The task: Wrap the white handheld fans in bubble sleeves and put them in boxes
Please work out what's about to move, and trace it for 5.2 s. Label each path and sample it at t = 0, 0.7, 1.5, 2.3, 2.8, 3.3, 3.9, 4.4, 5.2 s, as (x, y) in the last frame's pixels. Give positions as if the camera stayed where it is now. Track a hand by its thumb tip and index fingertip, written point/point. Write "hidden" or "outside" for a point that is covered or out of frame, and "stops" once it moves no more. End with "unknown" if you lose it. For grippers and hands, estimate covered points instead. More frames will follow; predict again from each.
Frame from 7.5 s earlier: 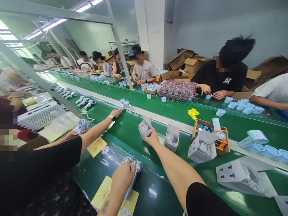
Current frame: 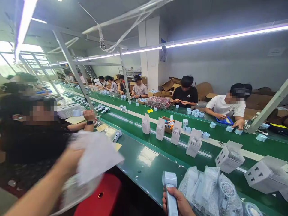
white handheld fan: (171, 192) (166, 172) (186, 181) (166, 158) (168, 167) (167, 170) (179, 185) (185, 180) (192, 174)
white handheld fan: (117, 136) (117, 136) (117, 136) (117, 136) (117, 136) (117, 136) (117, 136) (117, 136) (166, 155)
bubble wrap sleeve: hidden (158, 161) (164, 159) (151, 155) (151, 151) (160, 146) (179, 173) (185, 174) (192, 174)
right hand: (165, 186)/(166, 192) (161, 162)/(166, 164) (180, 164)/(181, 167) (164, 155)/(165, 154) (163, 160)/(164, 158) (164, 158)/(165, 160) (200, 171)/(192, 180) unknown

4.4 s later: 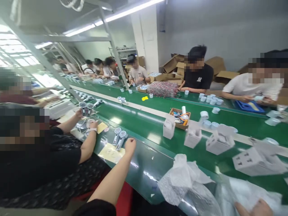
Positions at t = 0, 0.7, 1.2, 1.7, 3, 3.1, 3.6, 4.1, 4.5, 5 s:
white handheld fan: outside (235, 202) (235, 202) (235, 202) (235, 202) (235, 202) (235, 202) (235, 202) hidden hidden
white handheld fan: (122, 139) (189, 168) (200, 205) (204, 205) outside outside outside outside (230, 197) (210, 190)
bubble wrap sleeve: outside (235, 202) (235, 202) (235, 202) (235, 202) (235, 202) (235, 202) (235, 202) hidden hidden
bubble wrap sleeve: hidden hidden (190, 168) (196, 168) (204, 173) (203, 173) (222, 205) outside (232, 197) (210, 189)
left hand: (138, 142)/(139, 142) (183, 170)/(180, 175) (188, 180)/(189, 183) (194, 179)/(193, 185) (193, 197)/(199, 202) (189, 190)/(196, 190) (208, 208)/(208, 211) outside (192, 191)/(197, 184) (146, 153)/(147, 152)

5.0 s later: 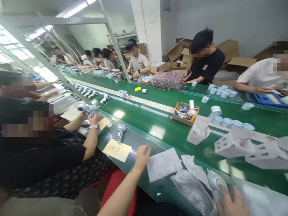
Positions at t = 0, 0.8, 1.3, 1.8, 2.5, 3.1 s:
white handheld fan: (120, 132) (183, 163) (200, 197) (191, 203) (198, 209) (202, 209)
bubble wrap sleeve: (164, 164) (162, 163) (166, 156) (179, 164) (174, 162) (183, 168)
left hand: (150, 151)/(152, 150) (161, 173)/(165, 164) (161, 161)/(160, 165) (182, 181)/(182, 182) (199, 214)/outside outside
right hand: (218, 196)/(218, 185) (177, 155)/(182, 156) (201, 189)/(196, 184) (204, 208)/(192, 190) outside/(212, 203) outside

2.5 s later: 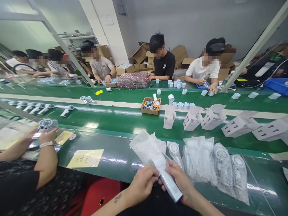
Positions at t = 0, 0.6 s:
bubble wrap sleeve: (147, 149) (153, 151)
left hand: (153, 171)/(156, 175) (161, 168)/(162, 172)
right hand: (164, 165)/(165, 162) (166, 168)/(170, 170)

